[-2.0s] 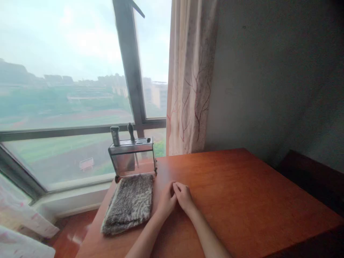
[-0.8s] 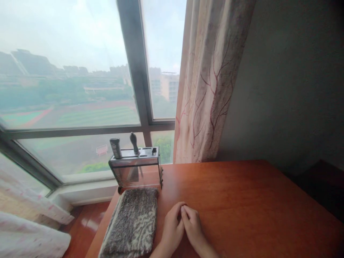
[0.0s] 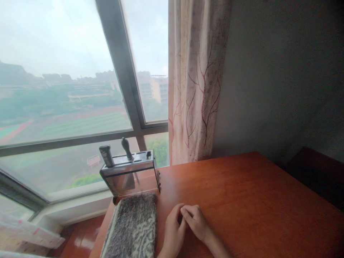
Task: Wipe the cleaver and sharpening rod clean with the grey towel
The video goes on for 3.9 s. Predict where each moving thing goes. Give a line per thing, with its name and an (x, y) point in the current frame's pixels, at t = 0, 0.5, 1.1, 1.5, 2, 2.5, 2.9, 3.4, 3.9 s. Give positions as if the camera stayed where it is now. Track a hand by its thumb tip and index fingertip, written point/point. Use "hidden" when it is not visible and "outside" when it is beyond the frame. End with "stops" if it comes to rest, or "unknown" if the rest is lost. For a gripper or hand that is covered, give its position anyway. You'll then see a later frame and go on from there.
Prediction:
grey patterned towel: (132, 226) (132, 226) (132, 226) (132, 226) (132, 226) (132, 226) (132, 226) (121, 227) (165, 221)
left hand: (185, 215)/(188, 208) (185, 215)/(189, 211) (186, 217)/(189, 213) (186, 217)/(188, 215) (186, 217)/(188, 212) (187, 219)/(190, 214) (185, 217)/(184, 202) (148, 218)/(154, 202) (190, 219)/(188, 199)
right hand: (182, 209)/(182, 222) (181, 209)/(182, 221) (182, 209)/(182, 222) (181, 209)/(181, 221) (181, 211)/(179, 220) (183, 210)/(182, 221) (184, 207)/(181, 218) (187, 202)/(182, 210) (194, 199)/(190, 195)

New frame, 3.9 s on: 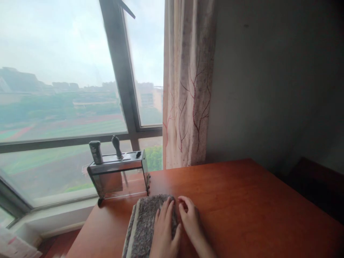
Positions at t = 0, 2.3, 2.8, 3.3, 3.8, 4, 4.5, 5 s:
grey patterned towel: (148, 226) (172, 232) (172, 232) (173, 229) (173, 227) (174, 225) (166, 220) (167, 221)
clear and steel knife holder: (120, 178) (162, 173) (165, 171) stops
left hand: (174, 225)/(174, 203) (141, 178)/(140, 168) (143, 189)/(144, 186) unknown
right hand: (180, 203)/(177, 199) (180, 174)/(182, 160) (191, 187)/(191, 183) (185, 199)/(184, 193) (186, 200)/(184, 188) (190, 198)/(186, 186) (188, 207)/(174, 202) (177, 209)/(171, 207)

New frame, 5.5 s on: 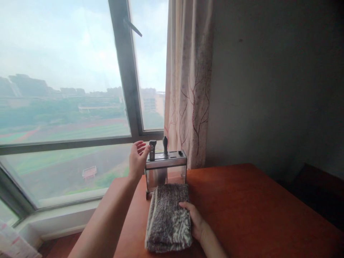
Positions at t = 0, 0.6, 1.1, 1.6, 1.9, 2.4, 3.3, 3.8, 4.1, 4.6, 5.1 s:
grey patterned towel: (169, 217) (168, 217) (167, 217) (168, 217) (168, 217) (168, 217) (180, 211) (182, 212) (182, 212) (184, 208) (179, 212)
steel cleaver with black handle: (157, 171) (155, 171) (156, 157) (154, 135) (149, 135) (142, 154) (162, 195) (163, 198) (164, 199) (165, 194) (171, 192)
left hand: (149, 146)/(144, 142) (158, 137)/(156, 143) (154, 125)/(154, 131) (145, 95)/(145, 104) (130, 91)/(135, 102) (113, 120)/(119, 127) (125, 191)/(129, 193) (137, 199)/(145, 196) (138, 202)/(150, 203) (142, 201)/(148, 201) (150, 201)/(157, 199)
right hand: (180, 203)/(174, 206) (179, 203)/(173, 205) (178, 204)/(174, 206) (178, 204)/(173, 206) (178, 204)/(173, 206) (179, 205)/(174, 205) (189, 195)/(181, 192) (190, 195)/(182, 193) (192, 195)/(185, 195) (198, 190)/(188, 187) (191, 197)/(181, 194)

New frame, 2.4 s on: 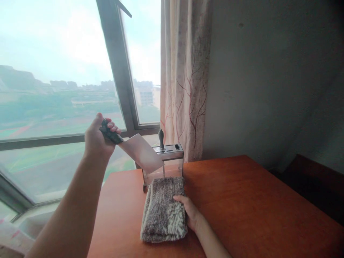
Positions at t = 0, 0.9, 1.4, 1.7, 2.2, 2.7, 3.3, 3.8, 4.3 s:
grey patterned towel: (164, 209) (176, 203) (178, 205) (178, 204) (180, 200) (175, 205) (177, 206) (169, 211) (172, 210)
steel cleaver with black handle: (135, 149) (159, 188) (160, 191) (161, 192) (162, 187) (167, 185) (171, 188) (179, 193) (177, 191)
left hand: (101, 113)/(108, 120) (120, 186)/(124, 188) (132, 194)/(140, 190) (133, 196)/(145, 196) (137, 195)/(143, 195) (145, 195)/(153, 193) (147, 196)/(155, 195) (154, 200)/(163, 203) (149, 199)/(158, 203)
right hand: (175, 198)/(170, 198) (185, 188)/(177, 185) (186, 188)/(179, 186) (188, 188)/(181, 188) (194, 183)/(184, 181) (187, 190)/(177, 187) (188, 191)/(181, 189) (176, 201)/(171, 204) (180, 195)/(171, 195)

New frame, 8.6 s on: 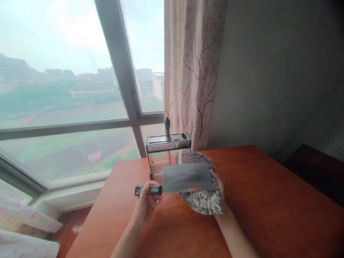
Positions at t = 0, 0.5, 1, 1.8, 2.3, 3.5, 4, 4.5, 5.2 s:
grey patterned towel: (199, 191) (181, 204) (193, 195) (209, 183) (181, 197) (216, 170) (198, 169) (185, 184) (194, 176)
steel cleaver with black handle: (180, 180) (185, 186) (181, 181) (177, 178) (190, 190) (177, 181) (169, 178) (148, 198) (167, 175)
left hand: (152, 183)/(157, 187) (157, 186)/(160, 191) (152, 183)/(158, 186) (150, 183)/(156, 186) (161, 189)/(166, 194) (149, 184)/(158, 190) (150, 184)/(159, 189) (162, 190)/(168, 189) (152, 187)/(161, 184)
right hand: (209, 171)/(201, 170) (191, 189)/(185, 189) unknown

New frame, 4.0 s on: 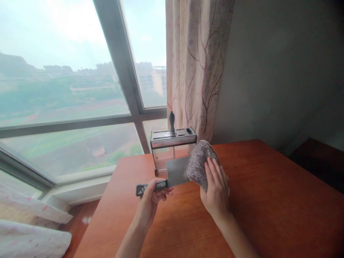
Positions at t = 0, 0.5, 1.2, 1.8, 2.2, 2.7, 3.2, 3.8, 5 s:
grey patterned towel: (204, 165) (192, 180) (201, 171) (201, 171) (189, 179) (197, 176) (211, 165) (195, 177) (189, 183)
steel cleaver with black handle: (175, 174) (155, 194) (173, 171) (173, 170) (150, 193) (154, 193) (182, 175) (160, 193) (160, 199)
left hand: (156, 180)/(165, 185) (168, 186)/(174, 185) (159, 183)/(167, 180) (161, 182)/(170, 181) (163, 183)/(170, 181) (164, 185)/(172, 182) (169, 188)/(174, 185) (171, 189)/(176, 185) (174, 193)/(176, 182)
right hand: (204, 180)/(204, 162) (186, 204)/(181, 181) (193, 191)/(194, 173) (193, 191)/(192, 172) (187, 201)/(177, 182) (191, 196)/(186, 176) (208, 177)/(212, 161) (191, 198)/(184, 176) (186, 214)/(179, 188)

